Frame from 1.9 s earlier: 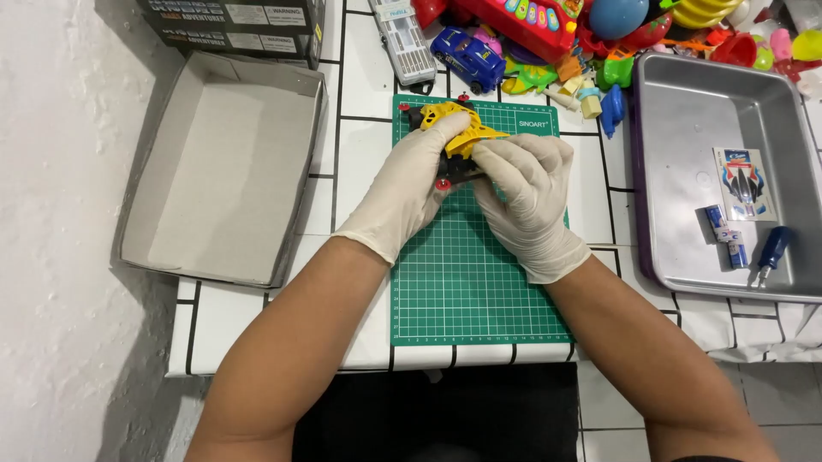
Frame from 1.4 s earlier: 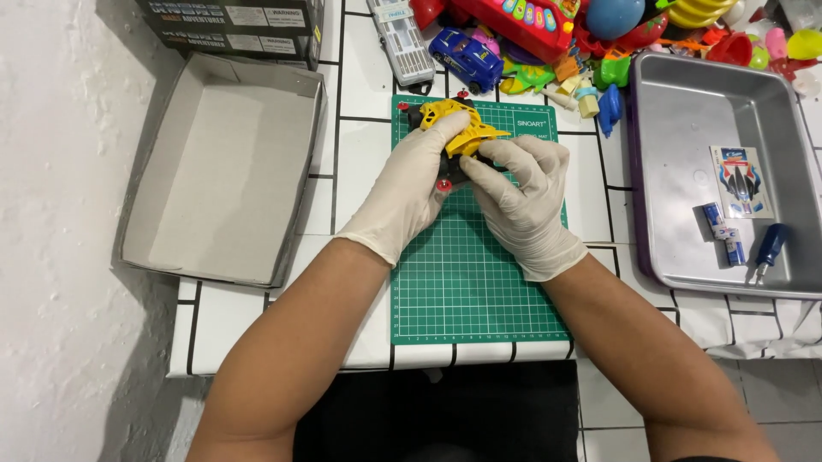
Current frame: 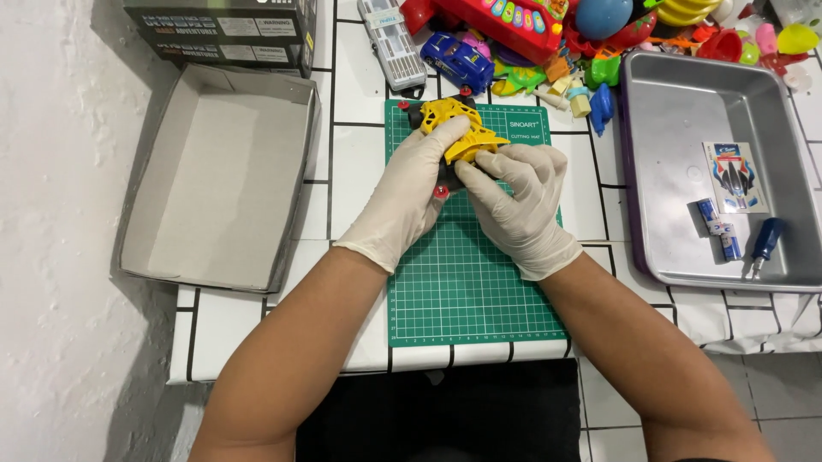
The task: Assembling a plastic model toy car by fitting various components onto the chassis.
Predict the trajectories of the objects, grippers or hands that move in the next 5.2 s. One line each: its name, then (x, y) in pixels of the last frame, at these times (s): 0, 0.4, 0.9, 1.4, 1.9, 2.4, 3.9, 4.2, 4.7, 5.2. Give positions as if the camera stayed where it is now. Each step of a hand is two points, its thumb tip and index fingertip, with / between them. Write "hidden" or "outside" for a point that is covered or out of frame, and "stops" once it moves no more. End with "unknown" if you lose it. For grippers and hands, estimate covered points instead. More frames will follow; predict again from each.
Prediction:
yellow toy car: (452, 135) (465, 134) (455, 124) (474, 129) (478, 133) (481, 133) (580, 159) (564, 177) (530, 212) (611, 331)
left hand: (469, 111)/(455, 116) (469, 112)/(456, 116) (457, 94)/(442, 97) (471, 107)/(456, 104) (472, 113)/(458, 109) (466, 113)/(453, 108) (498, 142)/(480, 109) (483, 148)/(459, 127) (469, 174)/(456, 151) (292, 246)/(254, 215)
right hand: (473, 163)/(459, 166) (480, 161)/(459, 166) (475, 169)/(497, 153) (479, 161)/(462, 164) (481, 161)/(464, 165) (481, 156)/(465, 157) (494, 145)/(490, 135) (486, 143)/(488, 138) (482, 156)/(490, 159) (523, 287)/(552, 222)

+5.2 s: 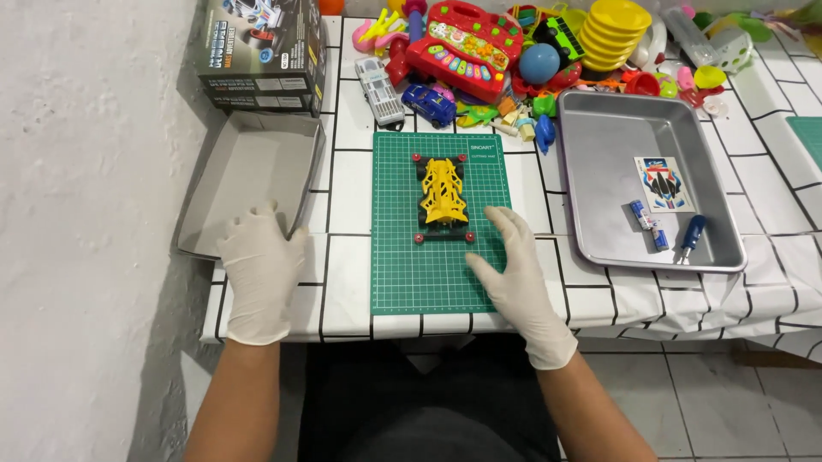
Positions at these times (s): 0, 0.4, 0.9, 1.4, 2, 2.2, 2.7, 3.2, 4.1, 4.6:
yellow toy car: (442, 195) (442, 195) (444, 252) (443, 258) (359, 208) (308, 184) (304, 187) (313, 185) stops
shallow grey cardboard box: (254, 186) (305, 194) (311, 199) stops
left hand: (300, 234)/(273, 210) (354, 242)/(348, 229) (439, 323)/(420, 248) (438, 316)/(423, 259) (357, 267)/(342, 205) (304, 240)/(294, 187) (289, 233)/(287, 181) (316, 214)/(305, 158) (650, 200)/(650, 158) (648, 174)/(652, 148)
right hand: (469, 254)/(489, 205) (452, 278)/(472, 218) (457, 322)/(480, 253) (458, 321)/(471, 260) (378, 264)/(397, 207) (325, 240)/(347, 187) (310, 237)/(334, 192) (358, 225)/(370, 185) (657, 213)/(673, 176) (650, 213)/(667, 180)

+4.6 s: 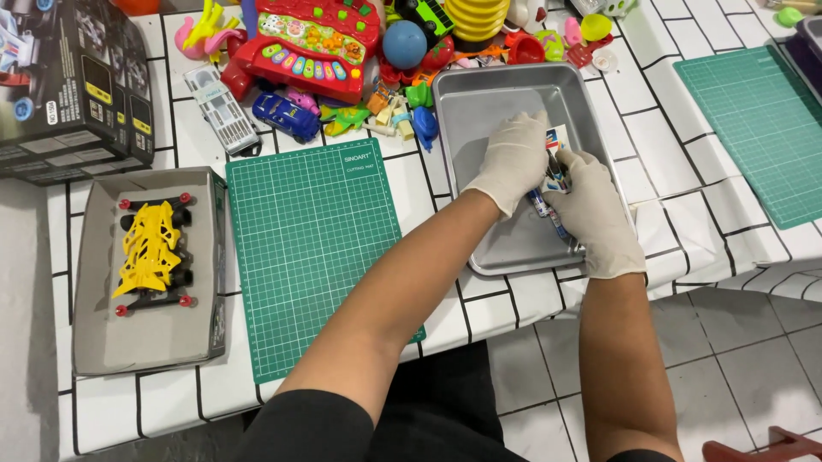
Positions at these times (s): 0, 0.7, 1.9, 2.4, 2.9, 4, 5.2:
yellow toy car: (150, 252) (150, 252) (150, 252) (127, 208) (461, 181) outside outside
shallow grey cardboard box: (150, 271) (150, 271) (161, 267) (156, 237) (501, 152) outside hidden
colourful sticker sheet: (556, 159) (441, 141) (167, 272) (189, 237) (534, 188) outside outside
left hand: (537, 151)/(538, 121) (403, 138)/(386, 84) (106, 280)/(101, 260) (68, 260)/(75, 257) (397, 146)/(403, 100) outside unknown
right hand: (544, 194)/(557, 154) (466, 171)/(477, 151) (196, 303)/(231, 301) (227, 270)/(249, 276) (542, 259)/(556, 269) outside outside

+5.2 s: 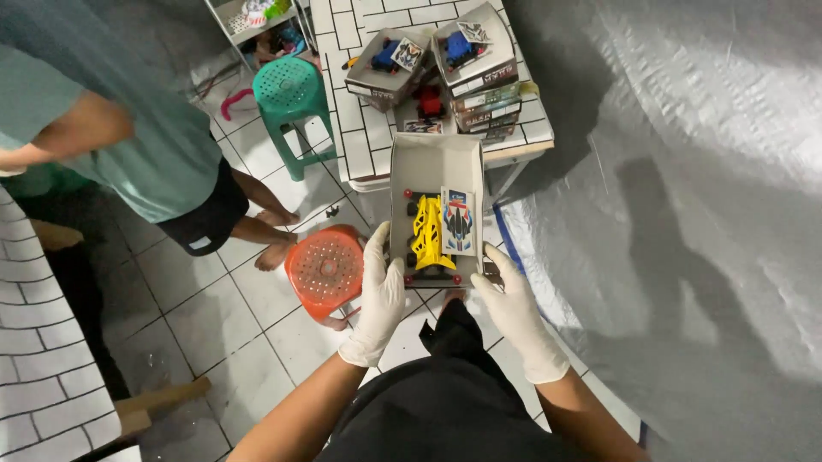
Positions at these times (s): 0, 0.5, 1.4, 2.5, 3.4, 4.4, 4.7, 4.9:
yellow toy car: (429, 236) (456, 87) outside (435, 15) (435, 15) hidden hidden hidden
shallow grey cardboard box: (437, 209) (462, 56) outside (443, 5) (443, 5) hidden hidden hidden
colourful sticker sheet: (459, 222) (481, 72) outside (449, 6) (449, 6) hidden hidden hidden
left hand: (396, 261)/(384, 220) (433, 101)/(420, 70) outside (441, 10)/outside (491, 137)/(443, 120) outside outside outside
right hand: (477, 278)/(489, 245) (505, 110)/(510, 85) outside outside (529, 111)/(496, 99) outside outside outside

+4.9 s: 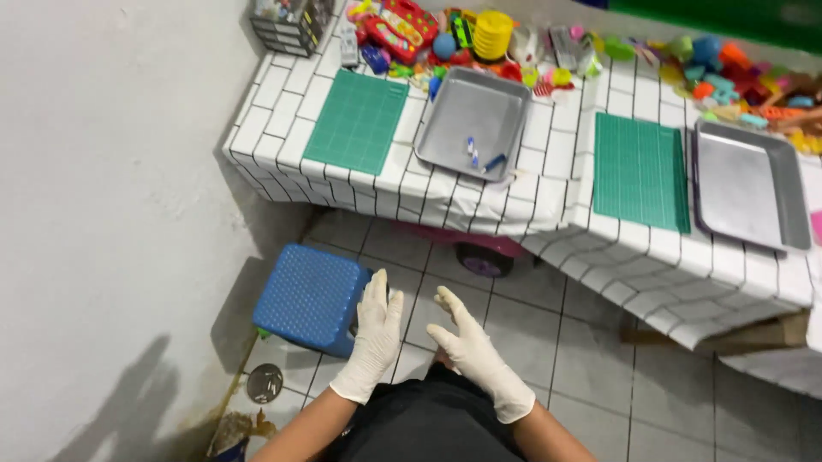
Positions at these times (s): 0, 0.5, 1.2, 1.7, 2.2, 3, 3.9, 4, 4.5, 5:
printed car kit box lid: (285, 8) (285, 8) (285, 8) (285, 8) (285, 8) (285, 8) (285, 8) outside (286, 3) (289, 101)
left hand: (398, 294)/(382, 271) (353, 199)/(335, 193) (310, 109)/(305, 93) (313, 121)/(307, 101) (314, 110)/(309, 95) (313, 113)/(308, 98) (262, 19)/(243, 14) (265, 21)/(249, 17) (248, 21)/(243, 22) (261, 102)/(262, 94)
right hand: (430, 328)/(441, 288) (388, 197)/(396, 177) (314, 102)/(310, 113) unknown

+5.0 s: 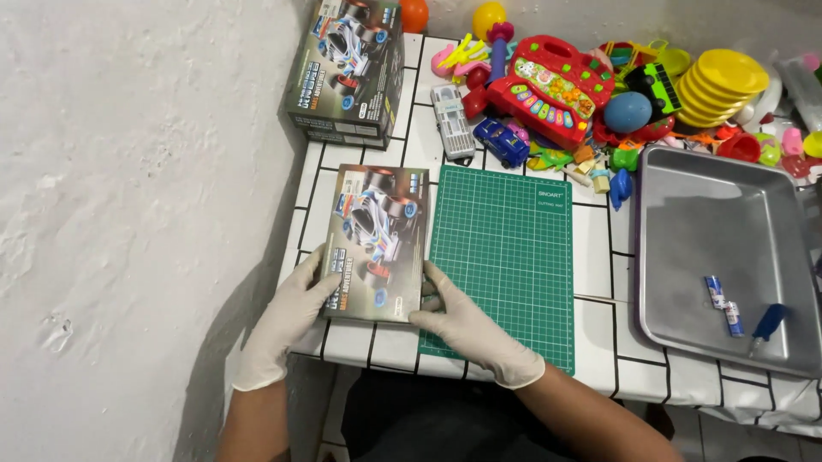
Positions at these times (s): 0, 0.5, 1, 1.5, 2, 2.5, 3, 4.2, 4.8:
printed car kit box lid: (378, 241) (381, 236) (383, 230) (384, 232) (385, 226) (339, 217) (356, 234) (385, 229) (377, 236)
white cardboard kit box base: hidden hidden hidden hidden (408, 304) (486, 255) (636, 246) (722, 217) (733, 199)
black and blue car kit parts: hidden hidden hidden hidden hidden (485, 262) (617, 254) (683, 237) (681, 240)
left hand: (348, 276)/(333, 244) (347, 275)/(315, 233) (361, 315)/(348, 243) (358, 316)/(347, 247) (372, 311)/(339, 242) (331, 293)/(325, 266) (331, 299)/(339, 307) (394, 303)/(396, 278) (418, 331)/(413, 292)
right hand: (397, 326)/(422, 267) (417, 297)/(432, 260) (430, 316)/(436, 256) (421, 306)/(433, 259) (426, 297)/(433, 261) (550, 296)/(539, 257) (711, 320)/(703, 273) (736, 262)/(762, 225) (729, 267)/(759, 216)

